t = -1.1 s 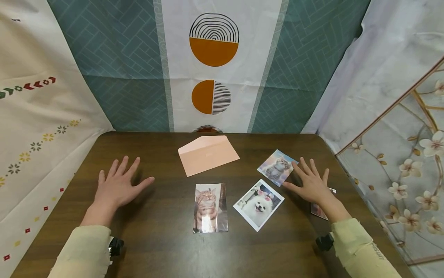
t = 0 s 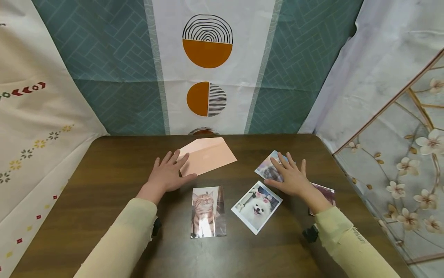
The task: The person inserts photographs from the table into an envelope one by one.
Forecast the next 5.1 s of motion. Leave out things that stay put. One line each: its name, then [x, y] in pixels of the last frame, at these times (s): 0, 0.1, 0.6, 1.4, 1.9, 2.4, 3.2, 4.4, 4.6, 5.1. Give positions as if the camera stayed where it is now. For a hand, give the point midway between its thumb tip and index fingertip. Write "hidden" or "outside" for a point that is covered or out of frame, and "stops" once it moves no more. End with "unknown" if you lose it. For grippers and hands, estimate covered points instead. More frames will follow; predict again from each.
pink envelope: [206, 157] [206, 157] [206, 157] [205, 155] [196, 157] [179, 161] [174, 162] [174, 163] [171, 163] [164, 167]
orange tabby cat photo: [208, 211] [208, 211] [208, 211] [208, 211] [208, 211] [208, 211] [208, 211] [209, 210] [211, 207] [220, 194]
left hand: [189, 164] [193, 164] [204, 166] [205, 169] [194, 171] [177, 176] [172, 171] [185, 167] [184, 170] [176, 177]
right hand: [267, 170] [265, 170] [257, 172] [246, 176] unknown

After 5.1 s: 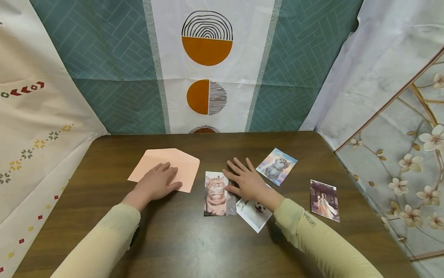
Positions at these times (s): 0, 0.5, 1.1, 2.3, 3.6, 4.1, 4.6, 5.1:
orange tabby cat photo: [221, 193] [223, 186] [222, 184] [220, 182] stops
left hand: [176, 176] [171, 183] [165, 173] [167, 176] [160, 168] [155, 168] [156, 170] [159, 175]
right hand: [222, 179] [224, 172] [225, 173] [230, 161] [224, 166] stops

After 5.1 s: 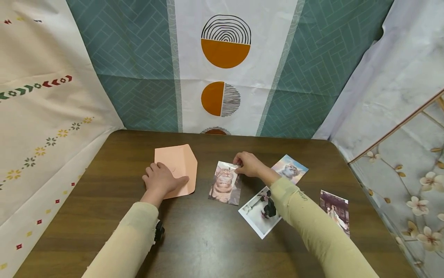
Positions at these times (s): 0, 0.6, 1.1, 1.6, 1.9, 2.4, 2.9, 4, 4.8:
pink envelope: [176, 170] [176, 169] [176, 167] [175, 167] [175, 167] [174, 165] [174, 162] [178, 151] [191, 154]
orange tabby cat photo: [225, 183] [227, 182] [227, 183] [227, 182] [227, 183] [227, 182] [226, 182] [224, 174] [220, 155]
left hand: [170, 172] [167, 177] [164, 178] [162, 177] [160, 176] [160, 175] [160, 169] [168, 160] [182, 162]
right hand: [233, 168] [233, 168] [233, 168] [233, 168] [234, 168] [233, 168] [233, 168] [233, 156] [227, 135]

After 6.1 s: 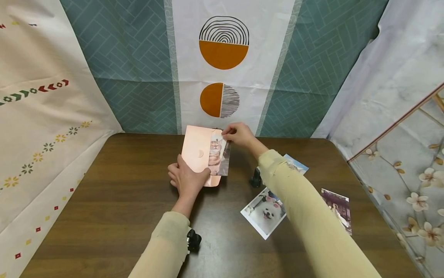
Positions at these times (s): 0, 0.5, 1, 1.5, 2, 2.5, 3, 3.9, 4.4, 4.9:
pink envelope: [201, 155] [201, 155] [201, 155] [201, 155] [203, 154] [205, 154] [208, 155] [209, 154] stops
left hand: [192, 162] [191, 160] [191, 161] [191, 161] [193, 159] [195, 160] [197, 160] [198, 159] stops

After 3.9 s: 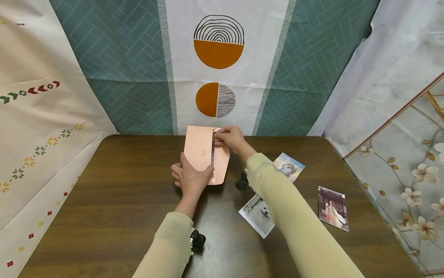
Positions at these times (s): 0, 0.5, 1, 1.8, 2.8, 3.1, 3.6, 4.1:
pink envelope: [206, 154] [207, 155] [208, 153] [204, 152] [200, 152] [201, 151] [200, 153] [196, 155]
orange tabby cat photo: [213, 154] [214, 153] [215, 151] [212, 149] [208, 149] [207, 148] [207, 150] [204, 152]
white dog photo: [263, 212] [263, 212] [263, 212] [263, 212] [263, 212] [264, 209] [257, 205] [246, 199]
left hand: [195, 159] [196, 159] [198, 158] [193, 156] [189, 157] [188, 156] [188, 158] [185, 160]
right hand: [213, 135] [212, 135] [214, 140] [240, 146] [268, 189] [273, 197] [268, 193] [254, 185]

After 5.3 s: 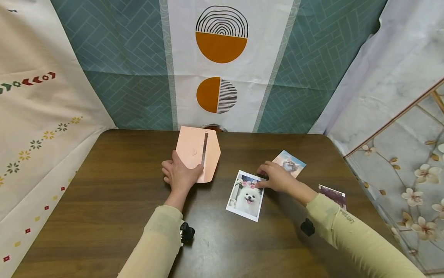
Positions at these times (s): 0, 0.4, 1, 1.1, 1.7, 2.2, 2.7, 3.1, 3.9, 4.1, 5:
pink envelope: [197, 154] [198, 154] [198, 155] [198, 155] [199, 154] [202, 154] [204, 155] [206, 155] [211, 156] stops
white dog photo: [246, 195] [246, 196] [248, 198] [249, 198] [246, 189] [244, 165] [230, 153] [228, 154] [224, 154] stops
left hand: [185, 158] [186, 158] [186, 159] [186, 159] [187, 158] [190, 158] [194, 159] [196, 159] [199, 161] stops
right hand: [255, 181] [254, 182] [253, 181] [252, 180] [253, 167] [252, 145] [239, 134] [234, 136] [226, 136] [224, 136] [229, 136]

